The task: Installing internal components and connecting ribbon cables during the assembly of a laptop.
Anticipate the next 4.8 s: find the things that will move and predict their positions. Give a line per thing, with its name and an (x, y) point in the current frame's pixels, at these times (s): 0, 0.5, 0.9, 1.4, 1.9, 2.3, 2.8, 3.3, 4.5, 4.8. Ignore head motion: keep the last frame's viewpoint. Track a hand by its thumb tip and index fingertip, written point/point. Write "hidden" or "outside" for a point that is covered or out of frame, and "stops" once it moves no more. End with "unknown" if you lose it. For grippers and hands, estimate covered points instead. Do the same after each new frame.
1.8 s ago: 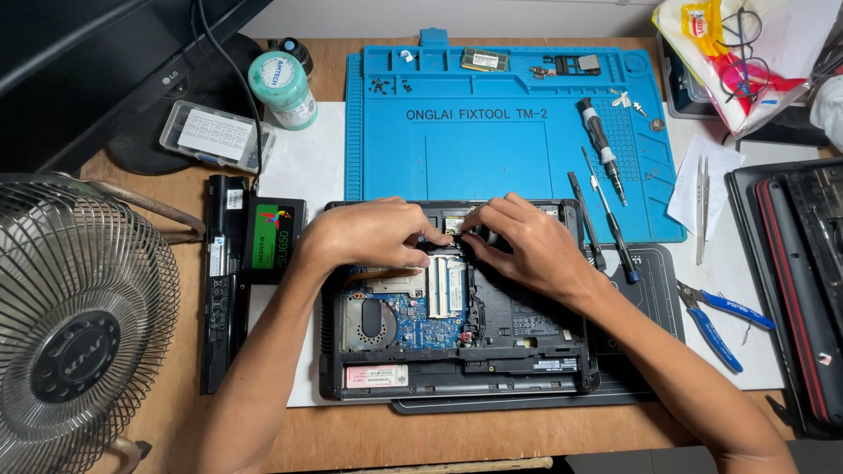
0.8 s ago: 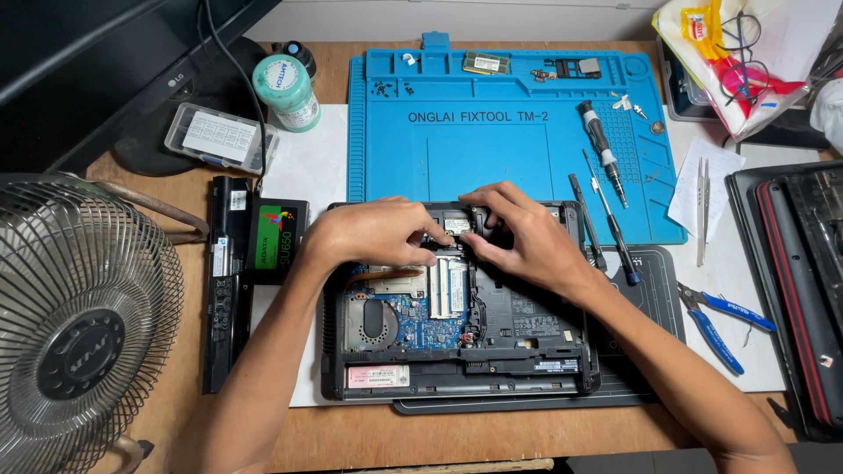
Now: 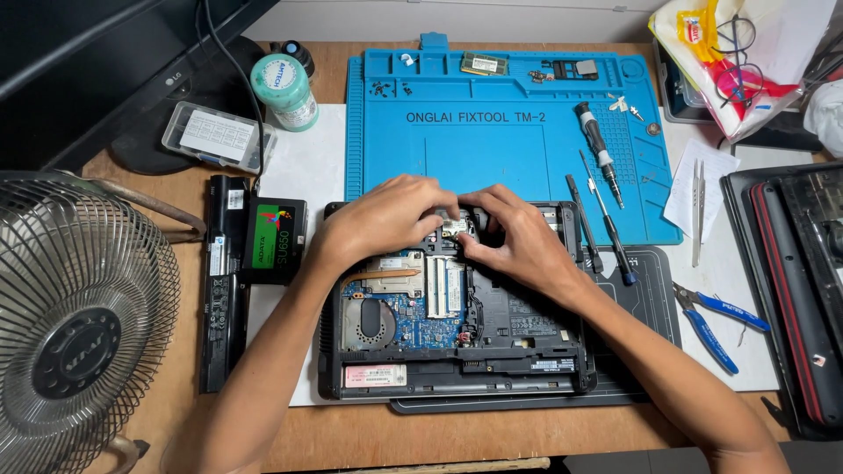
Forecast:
black screwdriver with blue cap: (607, 221) (607, 221) (607, 221) (607, 221) (606, 211) (607, 176) (498, 146) (413, 99) (492, 143) (493, 144)
left hand: (442, 222)/(457, 212) (444, 234)/(447, 200) (443, 236)/(447, 206) (440, 234)/(445, 209) (442, 236)/(443, 206) (440, 229)/(441, 206) (386, 161)/(389, 149) (390, 167)/(388, 147) (400, 169)/(409, 160) (408, 176)/(413, 162)
right hand: (460, 243)/(459, 201) (463, 240)/(457, 199) (463, 240)/(457, 199) (600, 199)/(621, 201) (605, 235)/(638, 245) (615, 188)/(632, 185) (507, 149)/(514, 138) (426, 101)/(418, 96) (512, 134)/(521, 128) (513, 135)/(521, 129)

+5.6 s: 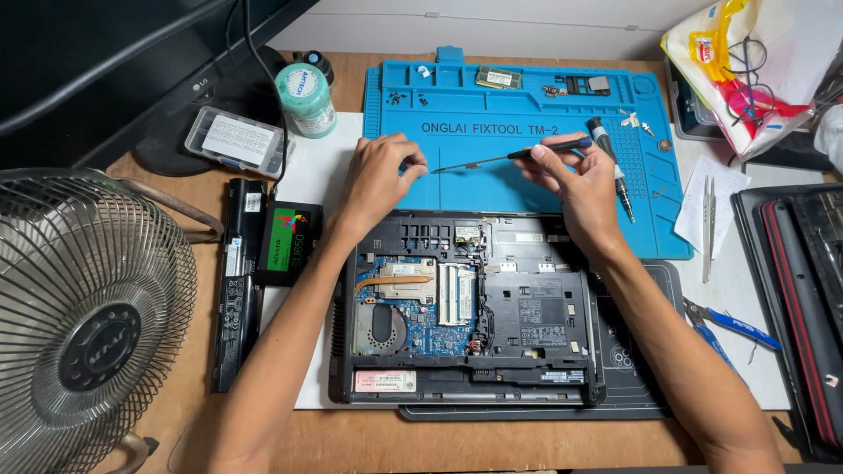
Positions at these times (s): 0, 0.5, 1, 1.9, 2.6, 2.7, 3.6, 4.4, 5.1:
black screwdriver with blue cap: (516, 155) (509, 161) (505, 164) (525, 152) (545, 134) (544, 135) (548, 150) (527, 202) (512, 215)
left hand: (420, 167)/(420, 173) (453, 173)/(455, 173) (455, 176)/(457, 176) (450, 165)/(455, 167) (446, 162)/(451, 156) (446, 164)/(452, 159) (451, 176)/(458, 178) (470, 235)/(472, 212) (471, 236)/(472, 212)
right hand: (532, 147)/(541, 143) (519, 155)/(529, 156) (517, 158)/(526, 159) (535, 142)/(543, 139) (572, 128)/(588, 111) (570, 127)/(586, 110) (565, 141)/(579, 127) (539, 205)/(580, 176) (508, 229)/(560, 196)

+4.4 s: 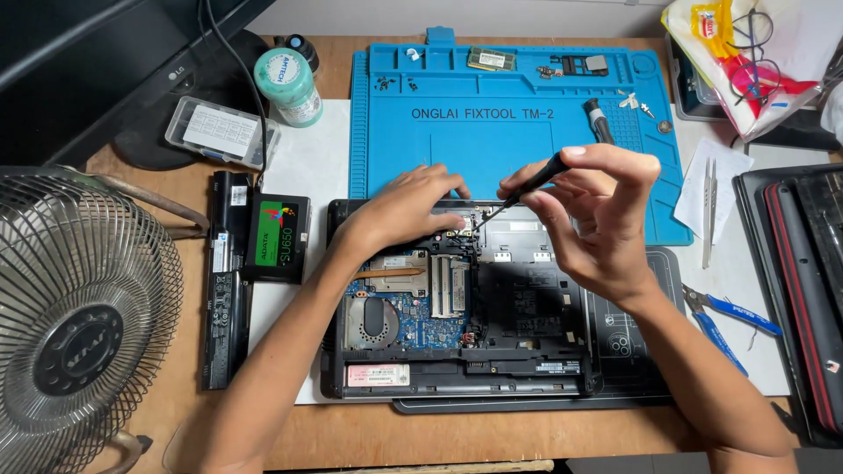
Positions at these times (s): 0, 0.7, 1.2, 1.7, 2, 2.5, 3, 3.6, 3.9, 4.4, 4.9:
black screwdriver with blue cap: (519, 194) (504, 208) (505, 205) (502, 204) (507, 196) (564, 152) (563, 207) (551, 217) (548, 214) (563, 205) (561, 199)
left hand: (464, 227)/(466, 202) (465, 227)/(467, 202) (464, 226)/(467, 204) (463, 225)/(467, 203) (465, 225)/(467, 202) (472, 173)/(491, 171) (491, 186)/(500, 170) (494, 190)/(497, 175) (494, 195)/(487, 186) (491, 203)/(483, 196) (475, 188)/(451, 182)
right hand: (533, 196)/(575, 165) (500, 222)/(554, 188) (523, 206)/(550, 185) (518, 206)/(546, 187) (511, 211)/(545, 171) (622, 140)/(702, 113) (612, 239)/(684, 280) (582, 256)/(564, 235) (577, 249)/(559, 231) (597, 238)/(700, 261) (603, 222)/(685, 238)

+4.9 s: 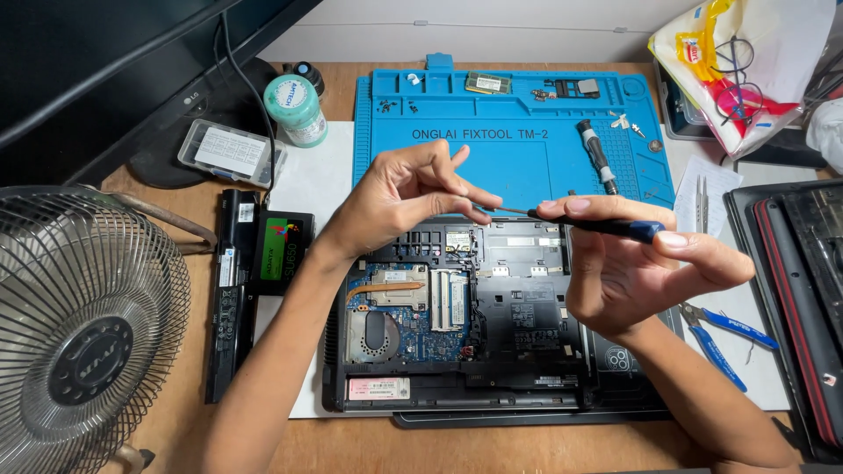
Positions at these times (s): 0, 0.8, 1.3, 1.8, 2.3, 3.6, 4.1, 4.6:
black screwdriver with blue cap: (551, 216) (590, 211) (585, 199) (577, 198) (581, 198) (542, 203) (492, 224) (477, 232)
left hand: (471, 205)/(448, 200) (467, 184)/(468, 185) (468, 188)/(470, 194) (465, 191)/(465, 196) (468, 198)/(464, 204) (435, 272)/(443, 250) (411, 282)/(450, 281) (417, 290)/(442, 277)
right hand: (589, 236)/(664, 251) (653, 221)/(755, 265) (649, 199)/(744, 233) (633, 189)/(721, 202) (640, 200)/(733, 214) (585, 193)/(646, 197) (517, 219)/(549, 204) (492, 230)/(517, 206)

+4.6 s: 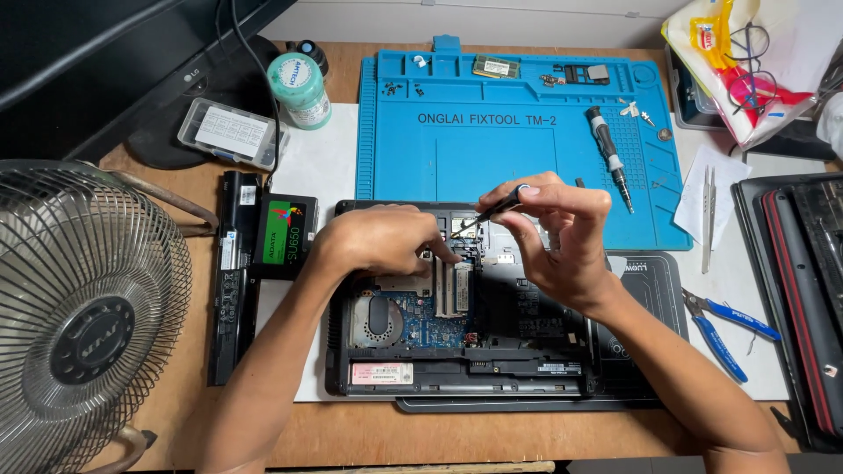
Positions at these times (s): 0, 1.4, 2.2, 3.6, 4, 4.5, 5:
black screwdriver with blue cap: (487, 215) (472, 214) (569, 131) (553, 140) (541, 149) (599, 124) (603, 124)
left hand: (422, 275)/(447, 263) (424, 270)/(453, 260) (441, 222)/(415, 206) (468, 157)/(427, 178) (485, 178)/(483, 176) (463, 142)/(457, 150) (473, 149)/(466, 159)
right hand: (502, 214)/(530, 189) (475, 213)/(497, 188) (614, 110)/(691, 74) (591, 118)/(656, 99) (576, 130)/(644, 111) (653, 105)/(736, 102) (657, 106)/(752, 100)

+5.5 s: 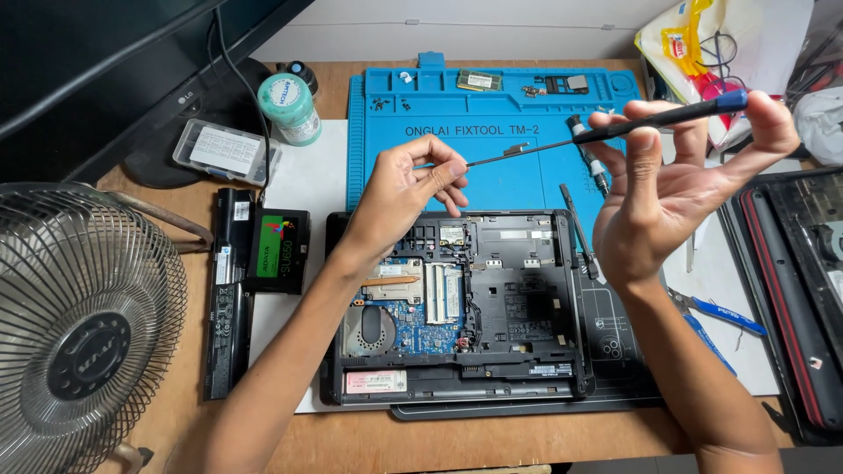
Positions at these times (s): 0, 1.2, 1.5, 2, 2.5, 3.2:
black screwdriver with blue cap: (587, 137) (672, 285) (684, 290) (688, 289) (671, 287) (649, 263)
left hand: (467, 165)/(463, 176) (555, 325)/(567, 294) (564, 332)/(564, 301) (562, 333)/(564, 302) (559, 332)/(565, 301) (558, 341)/(564, 306)
right hand: (646, 117)/(736, 106) (645, 289)/(737, 294) (663, 299)/(756, 289) (669, 298)/(736, 296) (671, 288)/(718, 289) (641, 263)/(662, 230)

